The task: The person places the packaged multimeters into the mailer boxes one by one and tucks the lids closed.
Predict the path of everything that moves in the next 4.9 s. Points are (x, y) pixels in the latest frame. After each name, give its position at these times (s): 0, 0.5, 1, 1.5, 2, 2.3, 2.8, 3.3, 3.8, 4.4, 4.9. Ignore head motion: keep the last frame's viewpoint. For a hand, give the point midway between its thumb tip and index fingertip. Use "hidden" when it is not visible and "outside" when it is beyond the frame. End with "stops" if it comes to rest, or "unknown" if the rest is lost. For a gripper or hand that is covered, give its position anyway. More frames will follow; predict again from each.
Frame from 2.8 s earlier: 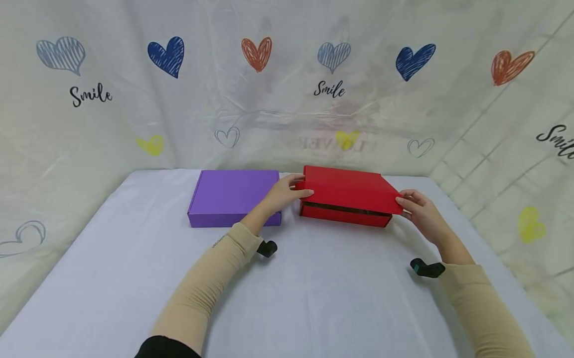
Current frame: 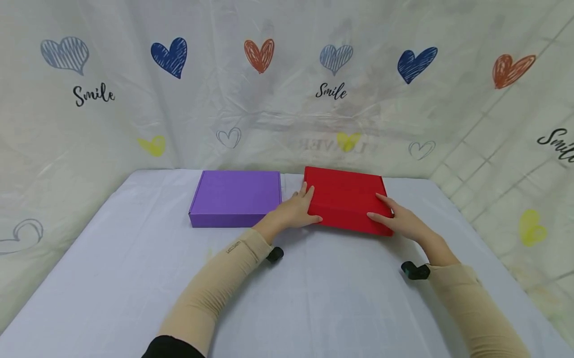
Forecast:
right hand: (382, 205) (377, 203) (377, 203) (370, 206) (366, 209) (365, 208) (374, 206) (398, 220) (401, 222) stops

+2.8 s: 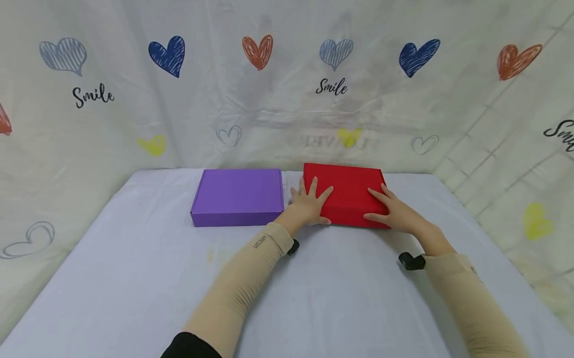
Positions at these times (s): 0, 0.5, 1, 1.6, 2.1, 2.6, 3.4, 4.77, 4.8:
right hand: (376, 203) (401, 217) (404, 219) (403, 222) (403, 222) (406, 222) (406, 223) (384, 203) (384, 203)

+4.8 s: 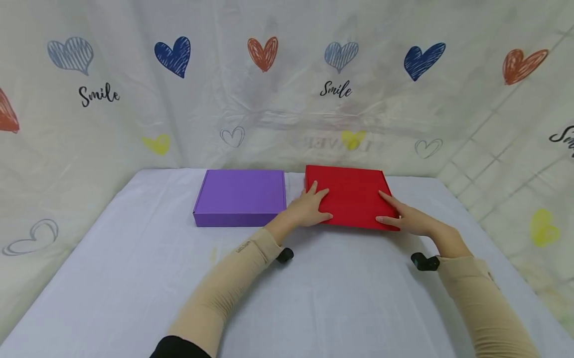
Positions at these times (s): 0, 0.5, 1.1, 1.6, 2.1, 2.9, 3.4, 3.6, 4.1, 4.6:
left hand: (338, 203) (330, 200) (316, 209) (315, 214) (316, 214) (318, 216) (320, 219) (320, 219) (320, 220) (322, 207)

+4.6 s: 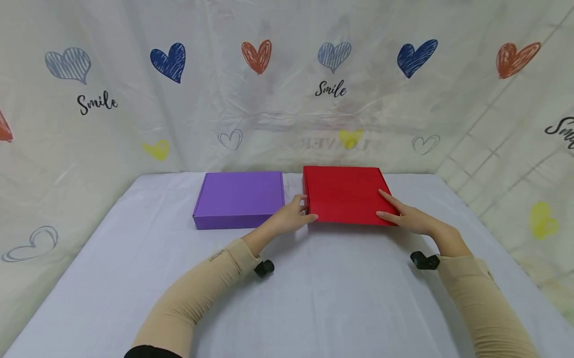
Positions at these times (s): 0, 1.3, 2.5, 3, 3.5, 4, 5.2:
left hand: (319, 206) (331, 198) (330, 202) (330, 199) (331, 196) (330, 193) (327, 199)

